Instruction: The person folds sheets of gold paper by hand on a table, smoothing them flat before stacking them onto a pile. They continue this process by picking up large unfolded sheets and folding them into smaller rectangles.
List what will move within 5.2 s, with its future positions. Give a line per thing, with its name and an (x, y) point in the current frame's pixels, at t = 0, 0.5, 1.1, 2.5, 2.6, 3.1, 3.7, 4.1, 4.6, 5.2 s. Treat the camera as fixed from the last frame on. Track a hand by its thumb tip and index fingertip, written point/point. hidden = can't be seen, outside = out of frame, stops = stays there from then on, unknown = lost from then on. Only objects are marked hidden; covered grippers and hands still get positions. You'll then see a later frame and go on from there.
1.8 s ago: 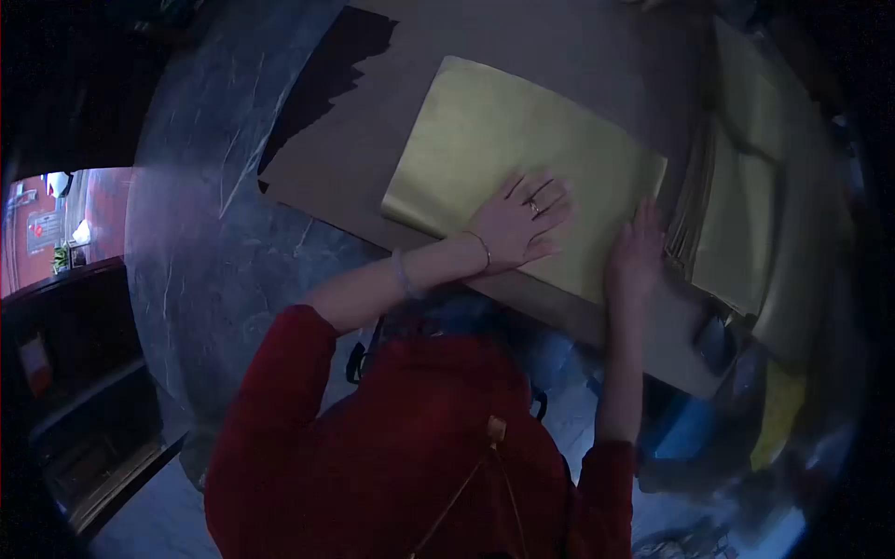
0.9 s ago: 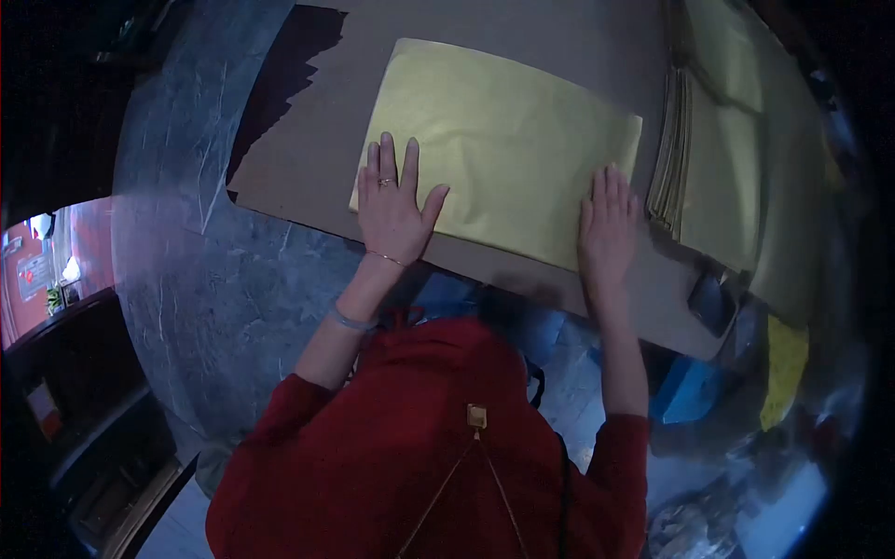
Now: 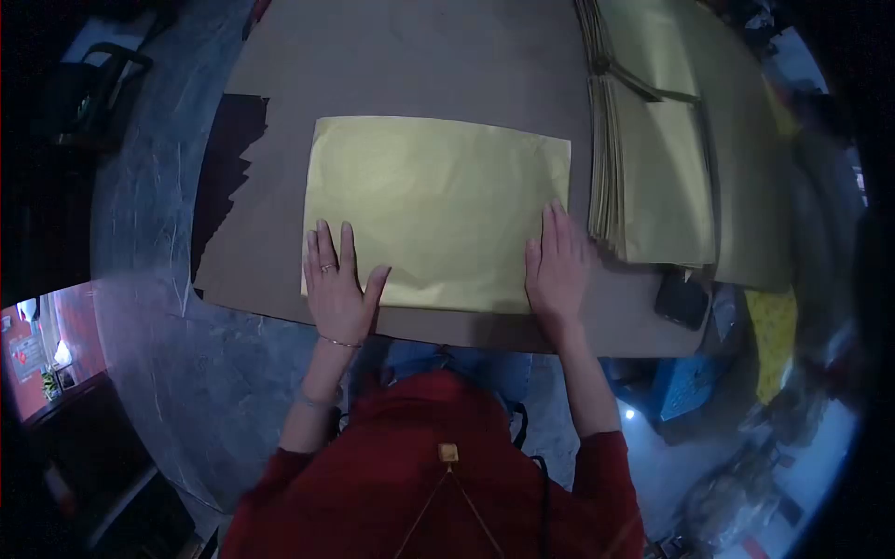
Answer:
folded gold paper sheet: (438, 211) (431, 210) (428, 209) (420, 210) (424, 212) (433, 210) (439, 219) (437, 205) (422, 201) (424, 202)
left hand: (382, 267)/(345, 224) (484, 268)/(484, 221) (497, 281)/(476, 232) (374, 284)/(318, 242) (374, 285)/(317, 243) unknown
right hand: (533, 244)/(549, 209) (540, 237)/(551, 204) (540, 237)/(550, 203) (385, 340)/(385, 292) (401, 344)/(404, 296) (495, 344)/(509, 300) (535, 337)/(550, 300) (532, 249)/(537, 210) (532, 194)/(548, 159) (530, 192)/(559, 157)

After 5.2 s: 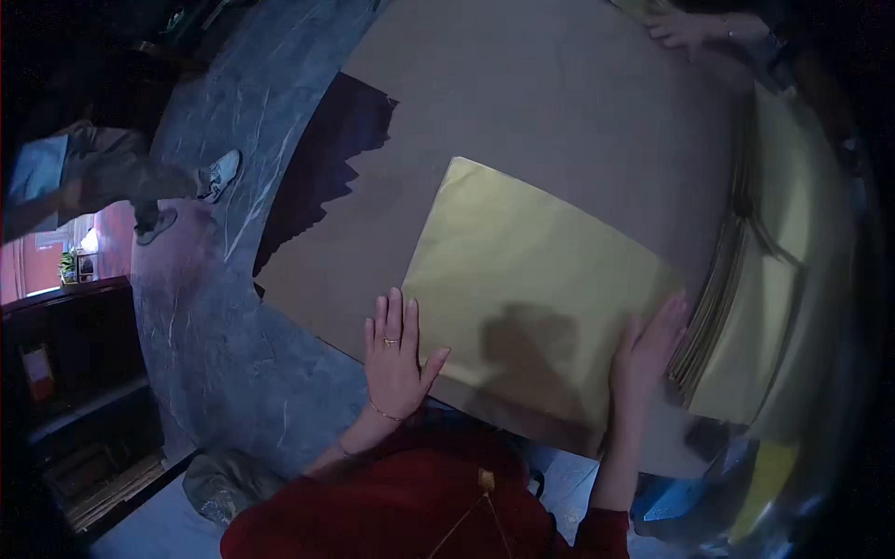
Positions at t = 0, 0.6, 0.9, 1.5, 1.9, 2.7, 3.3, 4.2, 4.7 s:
folded gold paper sheet: (538, 298) (546, 303) (552, 308) (542, 299) (539, 297) (545, 316) (507, 365) (499, 323) (498, 323)
left hand: (446, 350)/(408, 301) (446, 351)/(413, 295) (446, 346)/(411, 293) (449, 351)/(410, 294) (449, 351)/(411, 295) (445, 349)/(403, 296) (357, 325)/(441, 323) (595, 338)/(625, 293) (597, 320)/(624, 273)
right hand: (635, 318)/(675, 295) (635, 320)/(680, 299) (636, 318)/(679, 298) (658, 292)/(694, 284) (662, 298)/(682, 309) (666, 308)/(678, 309) (438, 491)/(434, 484) (522, 444)/(518, 423) (539, 439)/(536, 419)

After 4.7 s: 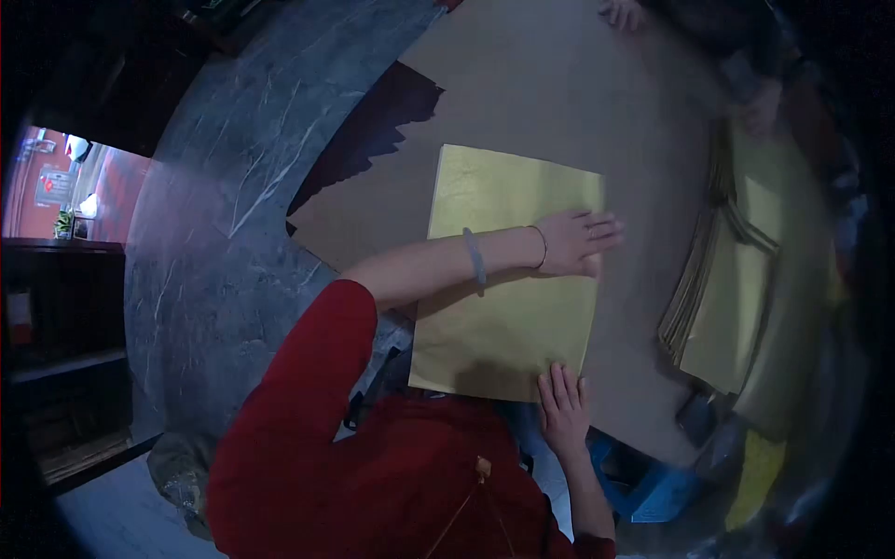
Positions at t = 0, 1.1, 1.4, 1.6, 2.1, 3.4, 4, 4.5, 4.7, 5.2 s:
folded gold paper sheet: (509, 279) (514, 276) (524, 280) (524, 280) (528, 271) (520, 297) (541, 253) stops
left hand: (596, 276)/(618, 239) (449, 175)/(432, 165) (474, 160)/(470, 167) (455, 151)/(454, 153) (481, 142)/(481, 144) (415, 340)/(457, 347) (449, 290)/(458, 281) (459, 253)/(444, 257) stops
right hand: (541, 402)/(540, 377) (582, 344)/(617, 321) (590, 335)/(621, 315) (591, 336)/(617, 315) (605, 310)/(625, 291) (582, 352)/(572, 313) (599, 321)/(602, 315) (603, 303)/(616, 292) (607, 305)/(620, 286) (604, 307)/(617, 276)

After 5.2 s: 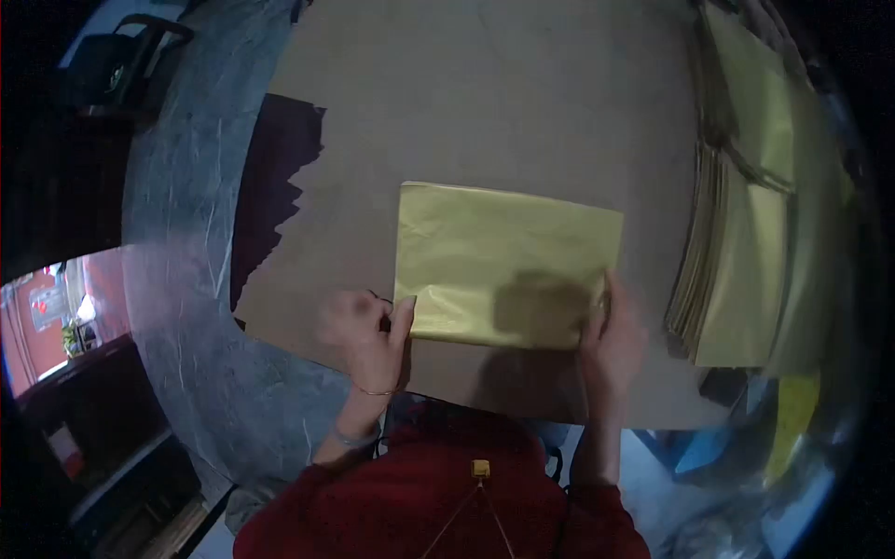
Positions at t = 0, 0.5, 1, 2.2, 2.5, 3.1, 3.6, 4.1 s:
left hand: (406, 304)/(389, 318) (414, 286)/(384, 260) (475, 261)/(450, 195) (478, 259)/(453, 196) stops
right hand: (596, 314)/(607, 273) (601, 312)/(612, 262) (601, 314)/(611, 263) (605, 291)/(625, 254) (621, 220)/(628, 213) (620, 220)/(624, 224) stops

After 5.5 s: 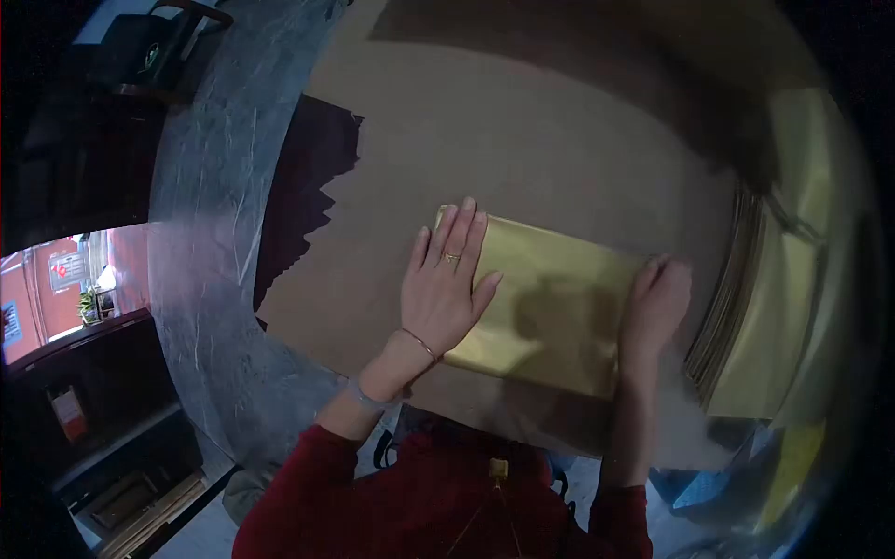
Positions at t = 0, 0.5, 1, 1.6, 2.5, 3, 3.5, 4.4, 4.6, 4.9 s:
folded gold paper sheet: (536, 300) (535, 306) (535, 307) (539, 311) (532, 310) (538, 315) (541, 315) (546, 314) stops
left hand: (494, 276)/(478, 214) (490, 272)/(506, 227) (517, 279)/(550, 245) (514, 275)/(543, 232) (512, 271)/(491, 204) (550, 291)/(567, 238) (555, 292)/(569, 238) unknown
right hand: (653, 264)/(658, 265) (652, 264)/(659, 255) (645, 277)/(646, 259) (586, 270)/(591, 229) (568, 278)/(578, 231) (565, 281)/(580, 233) (579, 281)/(613, 238) (617, 356)/(633, 317) (642, 385)/(649, 361) (629, 399)/(614, 386)

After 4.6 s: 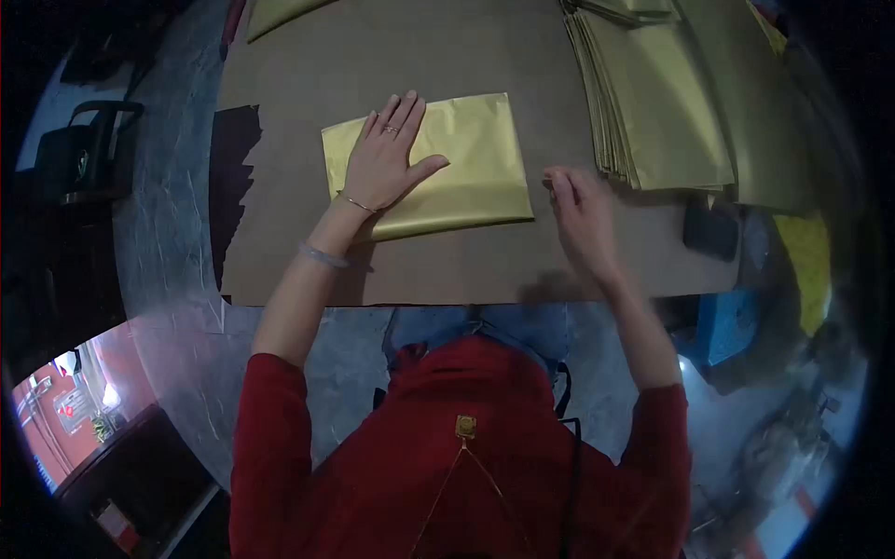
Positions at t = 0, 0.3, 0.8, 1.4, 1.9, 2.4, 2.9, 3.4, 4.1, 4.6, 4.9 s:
left hand: (444, 162)/(419, 101) (444, 162)/(419, 101) (442, 158)/(419, 100) (443, 159)/(418, 101) (443, 159)/(418, 101) (445, 159)/(417, 101) (443, 161)/(422, 102) (443, 162)/(421, 102) (442, 162)/(421, 105) (368, 140)/(341, 104) (356, 132)/(339, 119)
right hand: (548, 182)/(547, 166) (550, 208)/(534, 209) (532, 214)/(528, 223) (524, 209)/(532, 223) (533, 213)/(547, 222) (471, 161)/(477, 121) (458, 136)/(468, 95) (464, 133)/(482, 96) (470, 132)/(487, 94) stops

